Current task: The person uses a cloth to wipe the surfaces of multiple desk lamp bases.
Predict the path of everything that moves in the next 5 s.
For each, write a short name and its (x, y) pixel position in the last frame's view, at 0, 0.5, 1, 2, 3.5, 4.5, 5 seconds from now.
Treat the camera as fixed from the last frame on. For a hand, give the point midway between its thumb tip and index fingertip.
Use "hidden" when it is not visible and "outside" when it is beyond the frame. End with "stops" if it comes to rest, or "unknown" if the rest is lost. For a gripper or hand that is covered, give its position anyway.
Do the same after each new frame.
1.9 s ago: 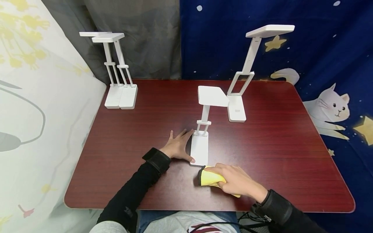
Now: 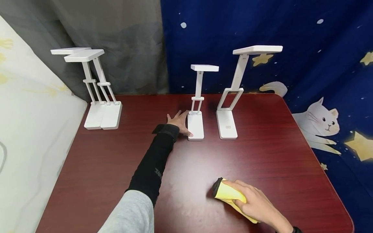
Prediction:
yellow cloth with dark edge: (229, 193) (228, 193) (224, 194) (214, 176) (173, 157) (176, 178) (170, 161)
small white folding desk lamp: (104, 87) (104, 87) (103, 88) (125, 108) (169, 134) stops
right hand: (232, 193) (231, 193) (227, 193) (218, 174) (181, 158) (182, 180) (176, 164)

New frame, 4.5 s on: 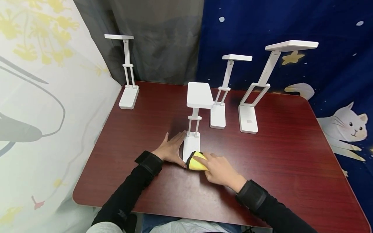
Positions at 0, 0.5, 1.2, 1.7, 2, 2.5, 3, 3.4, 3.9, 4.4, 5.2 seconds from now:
yellow cloth with dark edge: (198, 162) (194, 145) (189, 147) (195, 166) (202, 143) (198, 147) (202, 168) (195, 143) (187, 153) (202, 174) (206, 142)
right hand: (203, 164) (200, 148) (194, 150) (201, 167) (207, 145) (205, 149) (207, 169) (201, 145) (193, 156) (202, 166) (211, 144)

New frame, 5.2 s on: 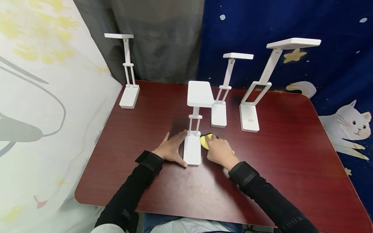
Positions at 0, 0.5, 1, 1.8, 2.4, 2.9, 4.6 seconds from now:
yellow cloth with dark edge: (207, 141) (208, 163) (186, 179) (202, 174) (207, 135) (208, 156) (207, 169)
right hand: (212, 144) (214, 166) (191, 180) (209, 173) (212, 137) (213, 159) (208, 160)

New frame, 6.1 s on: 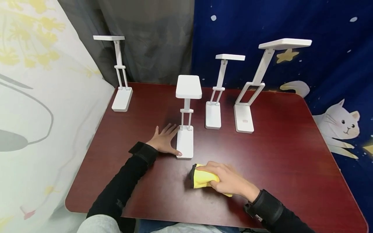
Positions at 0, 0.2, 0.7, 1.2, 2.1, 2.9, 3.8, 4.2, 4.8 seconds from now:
yellow cloth with dark edge: (205, 177) (209, 178) (219, 179) (219, 180) (221, 183) (213, 183) (220, 179) (221, 165) (198, 147)
small white folding desk lamp: (186, 115) (186, 106) (188, 89) (189, 86) stops
small white folding desk lamp: (120, 71) (120, 71) (120, 71) (120, 71) (120, 74) (136, 102) (186, 125) (192, 125) (192, 124)
left hand: (182, 138) (183, 131) (186, 114) (184, 112) (129, 114) (145, 148) (191, 171) (194, 167) (190, 155)
right hand: (207, 177) (211, 178) (220, 179) (220, 180) (223, 183) (215, 183) (221, 178) (223, 163) (203, 149)

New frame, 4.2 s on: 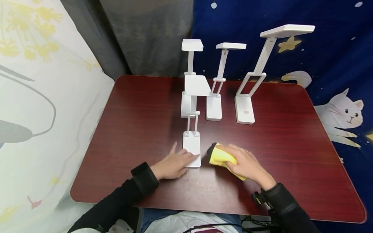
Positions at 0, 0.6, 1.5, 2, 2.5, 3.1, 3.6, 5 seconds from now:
yellow cloth with dark edge: (222, 157) (199, 139) (203, 175) (193, 141) (191, 153) (201, 168) (202, 138) (193, 140)
left hand: (196, 160) (191, 148) stops
right hand: (224, 155) (204, 142) (206, 170) (196, 143) (196, 158) (205, 165) (205, 140) (198, 144)

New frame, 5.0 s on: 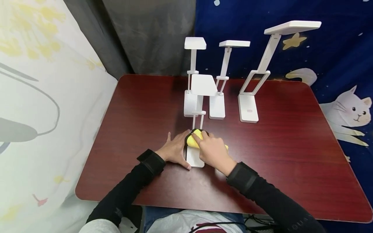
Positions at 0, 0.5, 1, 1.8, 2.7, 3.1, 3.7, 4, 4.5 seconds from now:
yellow cloth with dark edge: (196, 139) (196, 157) (205, 184) (213, 133) (216, 166) (216, 133) (216, 152) (216, 165) (184, 178)
right hand: (201, 143) (200, 160) (208, 180) (215, 134) (222, 166) (218, 135) (217, 156) (219, 170) (189, 181)

